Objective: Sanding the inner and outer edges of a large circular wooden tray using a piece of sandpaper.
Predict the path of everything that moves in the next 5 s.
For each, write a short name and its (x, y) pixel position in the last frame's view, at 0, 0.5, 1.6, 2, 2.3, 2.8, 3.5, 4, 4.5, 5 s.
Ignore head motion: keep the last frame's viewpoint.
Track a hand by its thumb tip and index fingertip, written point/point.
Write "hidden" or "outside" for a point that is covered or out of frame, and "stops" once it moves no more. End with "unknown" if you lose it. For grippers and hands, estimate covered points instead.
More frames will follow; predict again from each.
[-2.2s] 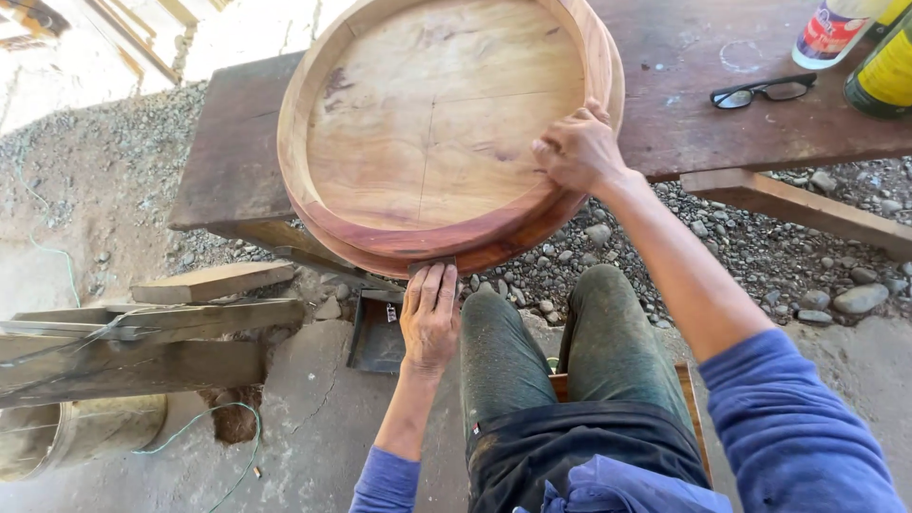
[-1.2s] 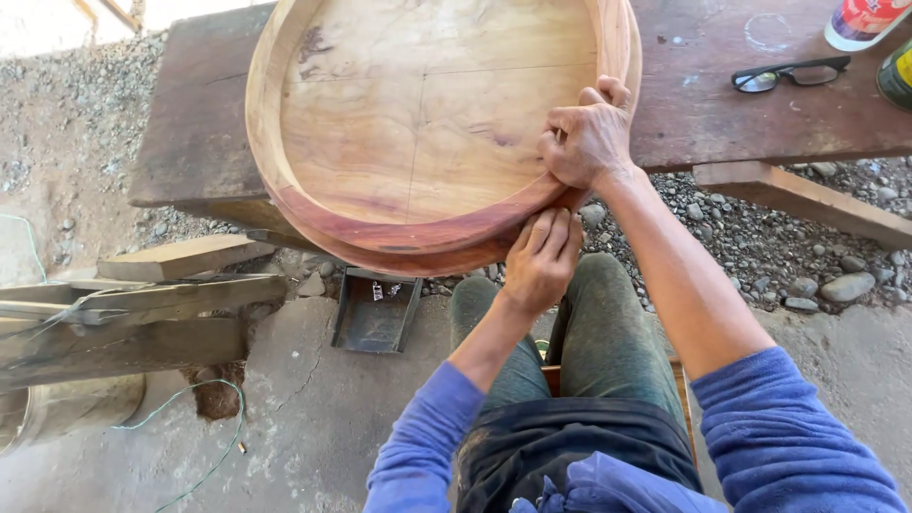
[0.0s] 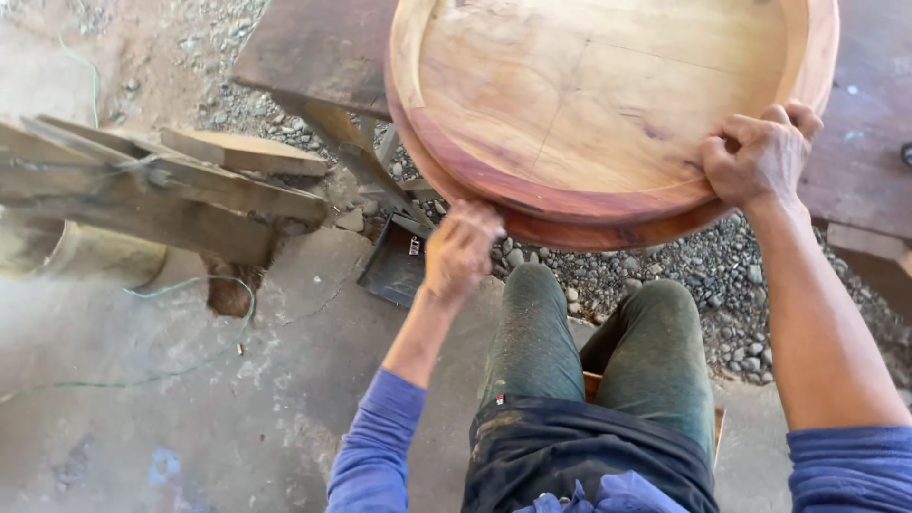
large round wooden tray: (606, 60) (581, 96) (524, 101) (546, 95) (548, 114) (532, 58) (557, 75) (554, 86) (548, 76) (539, 81)
small dark piece of sandpaper: hidden (471, 241) (390, 195) (375, 144) hidden hidden hidden (376, 155) (374, 142) (364, 150)
left hand: (485, 224)/(499, 215) (486, 257)/(474, 239) (397, 209)/(390, 191) (376, 155)/(370, 138) (402, 186)/(397, 171) unknown
right hand: (724, 145)/(717, 152) (613, 206)/(627, 199) (480, 248)/(449, 190) (483, 247)/(459, 193) (480, 252)/(460, 190) (507, 224)/(530, 169) (553, 240)/(593, 181) (526, 246)/(562, 181) (524, 233)/(569, 177) (516, 239)/(561, 177)

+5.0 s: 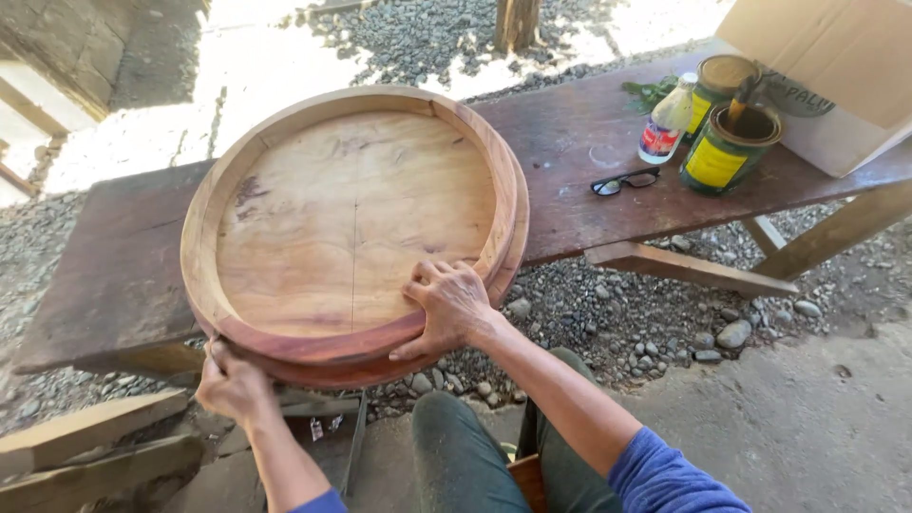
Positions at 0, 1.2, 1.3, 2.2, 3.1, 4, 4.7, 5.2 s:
large round wooden tray: (355, 225) (386, 204) (385, 205) (389, 207) (395, 205) (395, 209) (383, 210) (386, 212)
small dark piece of sandpaper: (218, 342) (298, 358) (306, 359) (240, 315) (303, 319) (406, 323) (315, 323) (341, 340)
left hand: (219, 343)/(209, 337) (272, 337)/(258, 328) (300, 366)/(285, 350) (251, 332)/(241, 310) (304, 333)/(293, 314) (399, 333)/(403, 322) (319, 328)/(317, 312) (356, 361)/(354, 340)
right hand: (395, 359)/(412, 289) (412, 345)/(428, 283) (413, 350)/(427, 286) (413, 351)/(430, 289) (414, 349)/(434, 288) (432, 298)/(440, 279) (464, 271)/(461, 267) (474, 272)/(469, 257)

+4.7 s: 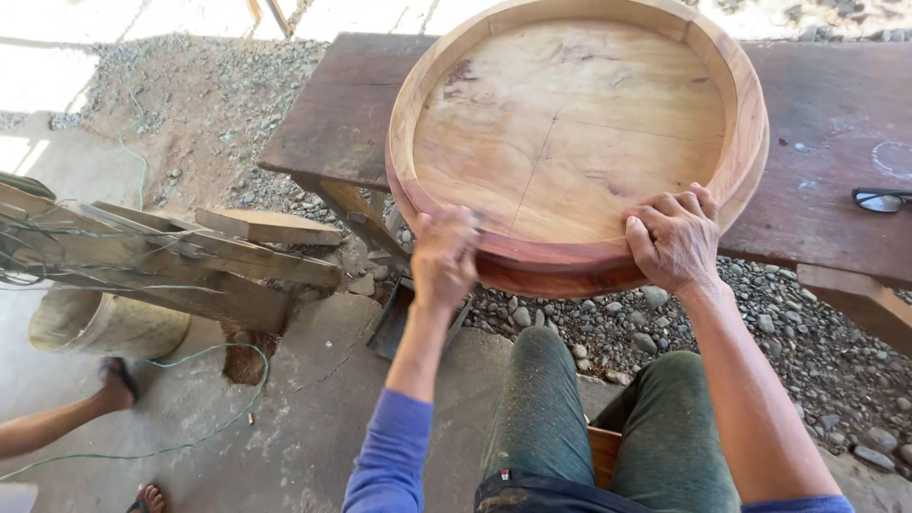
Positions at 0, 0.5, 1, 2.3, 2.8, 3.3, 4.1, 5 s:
small dark piece of sandpaper: (470, 221) (488, 244) (540, 274) hidden hidden hidden hidden (523, 280)
left hand: (472, 226)/(475, 211) (495, 268)/(500, 249) (539, 291)/(548, 276) (534, 295)/(546, 292) (597, 298)/(607, 285) (611, 299)/(623, 282) (558, 300)/(576, 286) (527, 303)/(541, 287)
right hand: (634, 220)/(630, 216) (646, 226)/(646, 209) (673, 221)/(675, 200) (655, 223)/(663, 214) (648, 220)/(653, 212) (652, 218)/(655, 212) (656, 214)/(659, 208) (660, 212)/(660, 208)

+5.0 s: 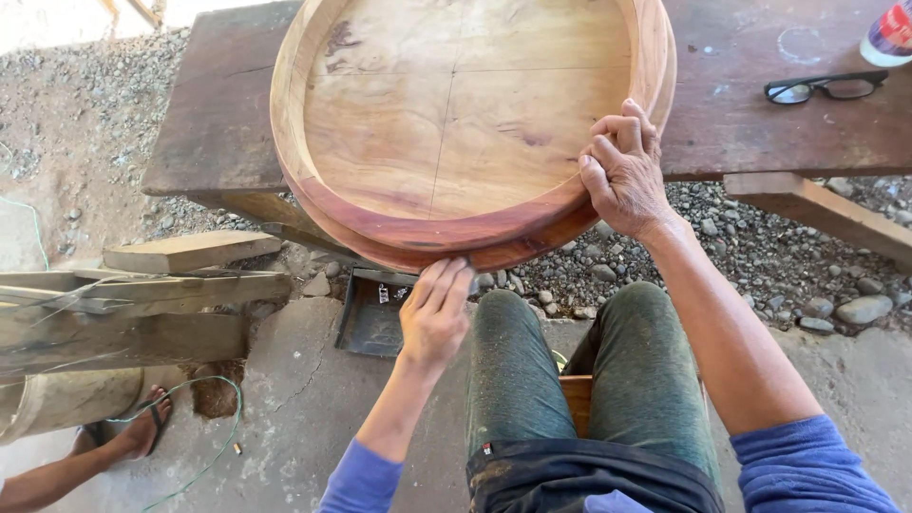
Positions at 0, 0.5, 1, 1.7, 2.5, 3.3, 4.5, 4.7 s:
large round wooden tray: (469, 86) (468, 83) (469, 83) (461, 96) (455, 101) (431, 119) (448, 108) (448, 111)
small dark piece of sandpaper: (460, 264) hidden hidden (462, 287) (412, 300) (428, 186) stops
left hand: (469, 286)/(480, 267) (461, 281)/(475, 267) (504, 270)/(520, 260) (442, 290)/(447, 274) (407, 311)/(406, 300) (428, 189)/(427, 186) (432, 186)/(427, 195) (429, 188)/(425, 198)
right hand: (586, 164)/(586, 159) (585, 164)/(585, 159) (587, 160)/(586, 154) (573, 189)/(598, 154) (614, 173)/(635, 137) (642, 39)/(641, 18) (662, 84)/(671, 72) (643, 115)/(654, 96)

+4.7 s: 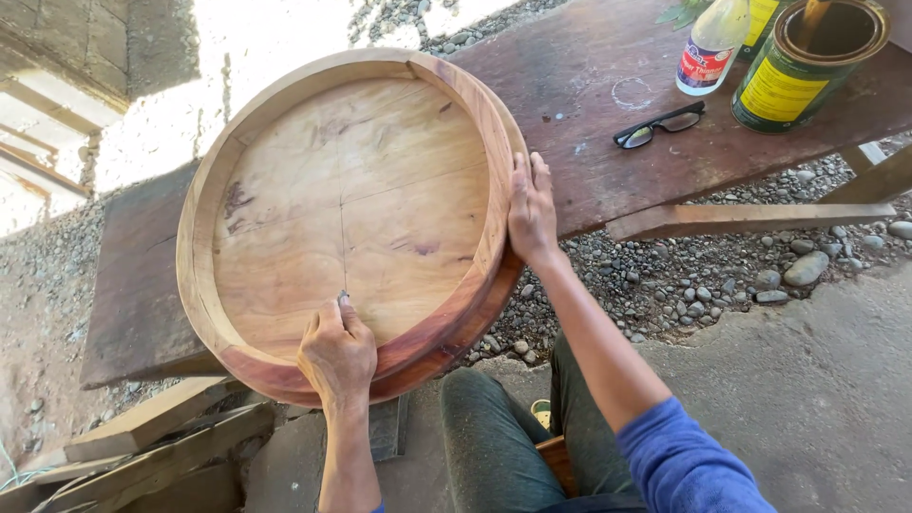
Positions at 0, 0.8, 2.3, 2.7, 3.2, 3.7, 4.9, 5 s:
small dark piece of sandpaper: (343, 298) (335, 287) hidden (271, 361) (310, 368) (316, 364) hidden hidden
left hand: (343, 300)/(344, 308) (334, 288)/(338, 300) (376, 340)/(378, 334) (305, 364)/(299, 354) (332, 375)/(323, 361) (343, 370)/(342, 357) (382, 354)/(378, 340) (435, 330)/(431, 313)
right hand: (519, 175)/(526, 153) (387, 421)/(391, 359) (463, 241)/(472, 241) (468, 240)/(476, 240) (467, 239)/(475, 240) (468, 238)/(476, 240) (478, 236)/(482, 238) (475, 238)/(480, 238)

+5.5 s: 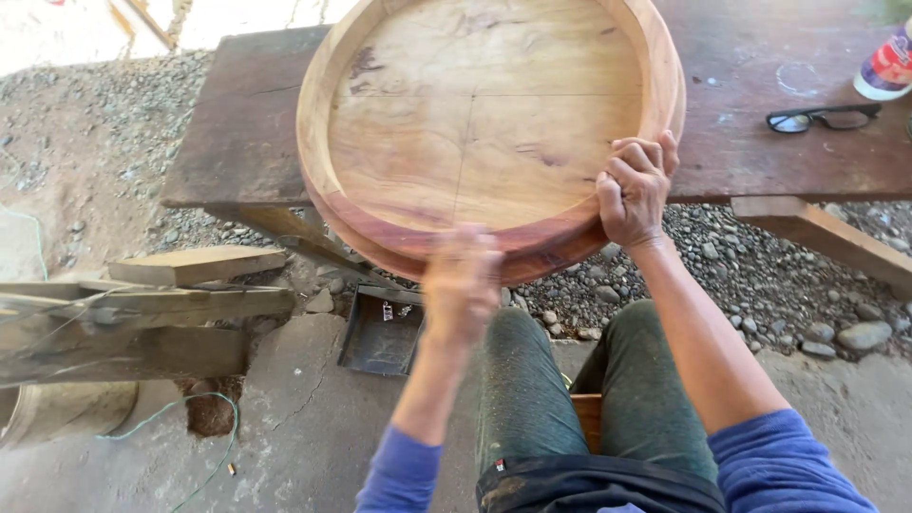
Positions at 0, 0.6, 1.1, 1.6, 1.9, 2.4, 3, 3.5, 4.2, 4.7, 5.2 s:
large round wooden tray: (486, 114) (491, 112) (490, 109) (479, 115) (486, 122) (487, 141) (540, 158) (542, 160) (537, 154) (535, 155) (549, 183)
small dark piece of sandpaper: hidden hidden hidden hidden hidden hidden hidden (447, 203) (523, 131) stops
left hand: (471, 251)/(481, 246) (423, 237)/(430, 238) (389, 226)/(394, 223) (407, 236)/(394, 221) (439, 282)/(410, 228) (440, 283)/(412, 249) (572, 314)/(530, 283) (491, 200)/(456, 161) (380, 127)/(356, 111) (393, 86)/(363, 88) (385, 129)/(364, 142)
right hand: (602, 174)/(604, 180) (603, 174)/(604, 180) (605, 176)/(604, 183) (619, 217)/(638, 192) (548, 293)/(531, 293) (530, 279)/(515, 271) (676, 281)/(647, 268) (689, 264)/(650, 257) (661, 232)/(733, 205) (719, 216)/(728, 200) (758, 227)/(730, 218)

